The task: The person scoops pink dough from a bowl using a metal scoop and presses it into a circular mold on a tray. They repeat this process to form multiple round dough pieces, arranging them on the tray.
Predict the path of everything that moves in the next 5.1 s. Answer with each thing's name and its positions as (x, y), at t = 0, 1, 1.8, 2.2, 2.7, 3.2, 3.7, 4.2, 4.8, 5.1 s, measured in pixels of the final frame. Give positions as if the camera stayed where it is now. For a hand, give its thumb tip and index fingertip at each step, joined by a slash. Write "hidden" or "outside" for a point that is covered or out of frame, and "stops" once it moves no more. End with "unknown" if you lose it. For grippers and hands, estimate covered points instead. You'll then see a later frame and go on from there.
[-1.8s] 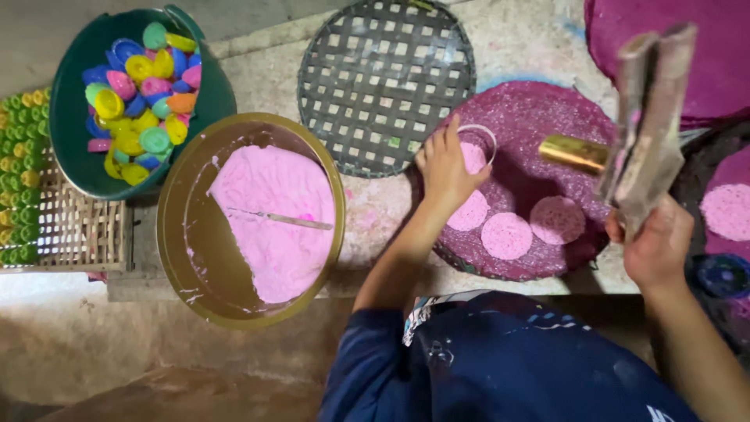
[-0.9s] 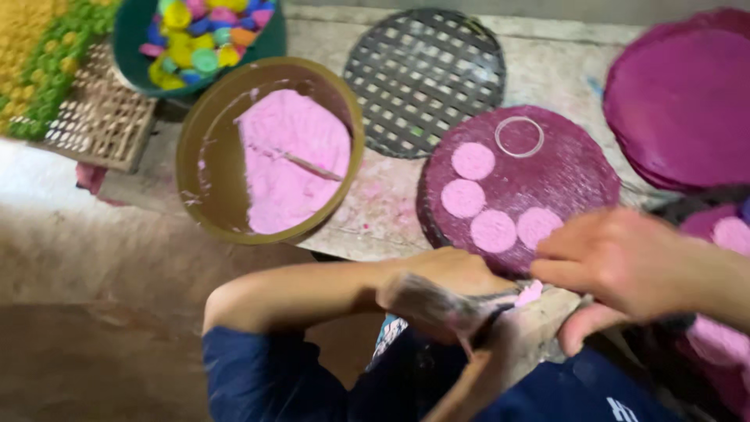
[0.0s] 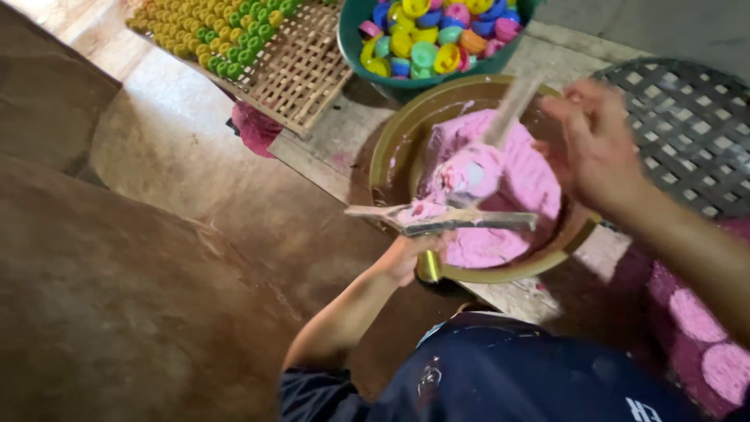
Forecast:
wooden dough press with brass tube: (443, 211) (425, 188) (426, 166) (457, 194) (420, 153) (427, 156) (386, 148) (621, 254) outside outside
flat metal dough scoop: hidden (532, 140) (504, 205) (487, 207) (468, 209) (484, 194) (500, 181) (443, 193) stops
left hand: (442, 245)/(452, 233) (418, 222)/(412, 187) (438, 155)/(434, 129) (465, 212)/(466, 179) (433, 170)/(419, 142) (432, 162)/(421, 130) (395, 163)/(383, 144) (568, 291)/(588, 264) outside outside
right hand: (542, 144)/(557, 109) (564, 165)/(542, 126) (551, 208)/(530, 201) (513, 224)/(483, 200) (490, 229)/(476, 203) (506, 207)/(493, 186) (545, 207)/(522, 178) outside/(691, 164) outside outside

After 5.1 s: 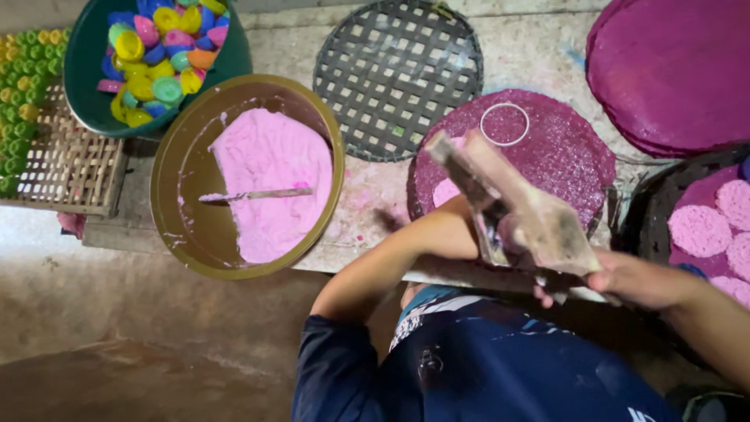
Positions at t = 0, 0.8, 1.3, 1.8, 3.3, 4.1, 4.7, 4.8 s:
wooden dough press with brass tube: (521, 223) (591, 171) (542, 158) (497, 173) (453, 143) (441, 139) (450, 136) (455, 139)
white ring mold: (504, 124) (504, 124) (442, 158) (430, 163) stops
round speckled purple tray: (521, 170) (503, 185) (493, 186) stops
left hand: (507, 268)/(520, 242) (427, 187)/(412, 167) (427, 194)/(437, 177) (409, 97)/(446, 93) (368, 86)/(387, 95) (367, 80)/(384, 94) (382, 82)/(397, 93) (382, 82)/(398, 93)
right hand: (592, 275)/(538, 274) (609, 232)/(561, 215) (557, 213)/(521, 200) (547, 199)/(515, 224) (485, 157)/(501, 198) (467, 156)/(482, 180) (478, 150)/(495, 186) (481, 151)/(497, 186)

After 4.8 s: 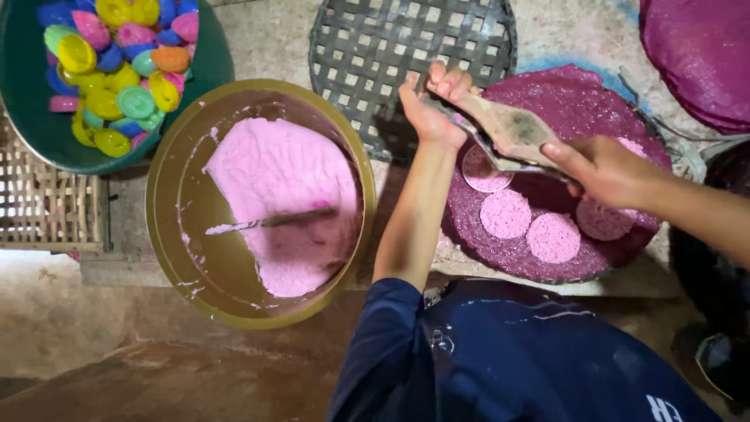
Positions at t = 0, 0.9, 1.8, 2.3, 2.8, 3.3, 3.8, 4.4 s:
wooden dough press with brass tube: (513, 132) (711, 168) (636, 341) outside (251, 307) (155, 261) (146, 268) (187, 286)
white ring mold: (487, 168) (497, 164) (560, 166) (560, 166) hidden hidden hidden hidden
left hand: (410, 70)/(433, 83) (490, 194)/(494, 115) (650, 375)/(653, 321) outside/(459, 399) (239, 368)/(254, 338) (189, 269)/(160, 262) (168, 272)/(142, 262) (204, 285)/(153, 265)
right hand: (549, 145)/(564, 179) (743, 221)/(688, 227) (713, 399)/(723, 324) outside (241, 240)/(201, 264) (282, 212)/(279, 203) (284, 252)/(261, 242) (279, 228)/(281, 210)

